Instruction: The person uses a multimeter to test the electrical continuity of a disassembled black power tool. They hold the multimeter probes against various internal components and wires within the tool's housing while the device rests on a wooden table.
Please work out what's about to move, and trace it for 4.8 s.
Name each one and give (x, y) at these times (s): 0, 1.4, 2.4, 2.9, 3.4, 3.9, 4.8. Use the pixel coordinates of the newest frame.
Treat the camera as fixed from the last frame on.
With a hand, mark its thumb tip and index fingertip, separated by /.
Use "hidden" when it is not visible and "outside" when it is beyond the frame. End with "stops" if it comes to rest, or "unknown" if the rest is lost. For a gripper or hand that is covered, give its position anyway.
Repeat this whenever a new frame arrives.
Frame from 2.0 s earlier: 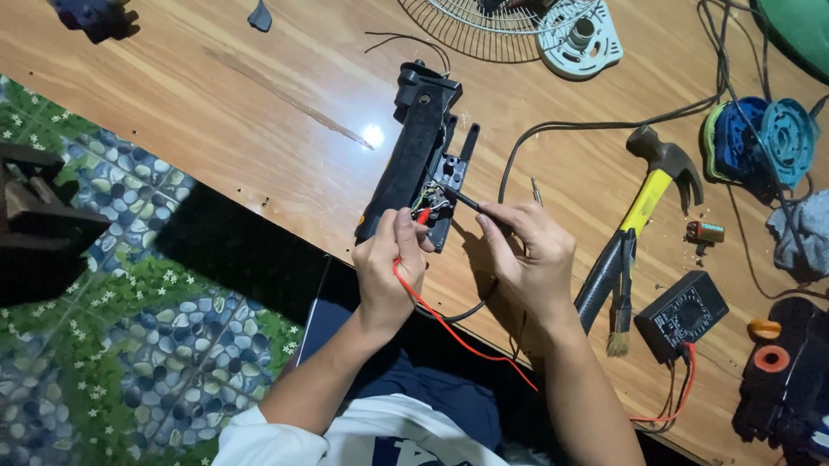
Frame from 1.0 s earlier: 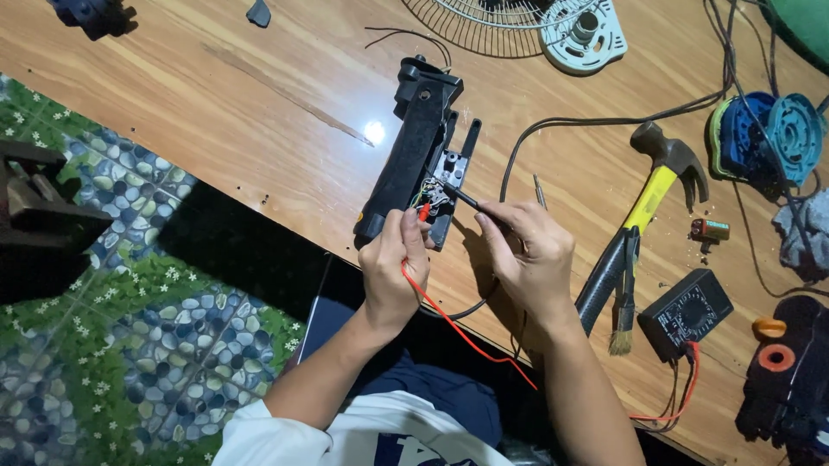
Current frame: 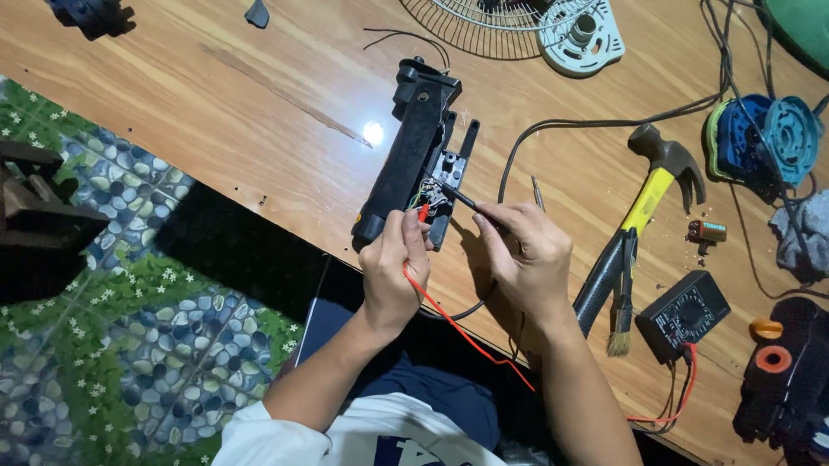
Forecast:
black multimeter probe: (469, 202) (472, 204) (490, 197) (489, 201) (484, 206) stops
left hand: (414, 214)/(430, 233) (414, 215)/(429, 234) (414, 206)/(431, 225) (422, 199)/(430, 221) stops
right hand: (478, 216)/(475, 207) (479, 214)/(476, 208) (500, 210)/(499, 204) (500, 212)/(500, 206) (497, 216)/(496, 212) stops

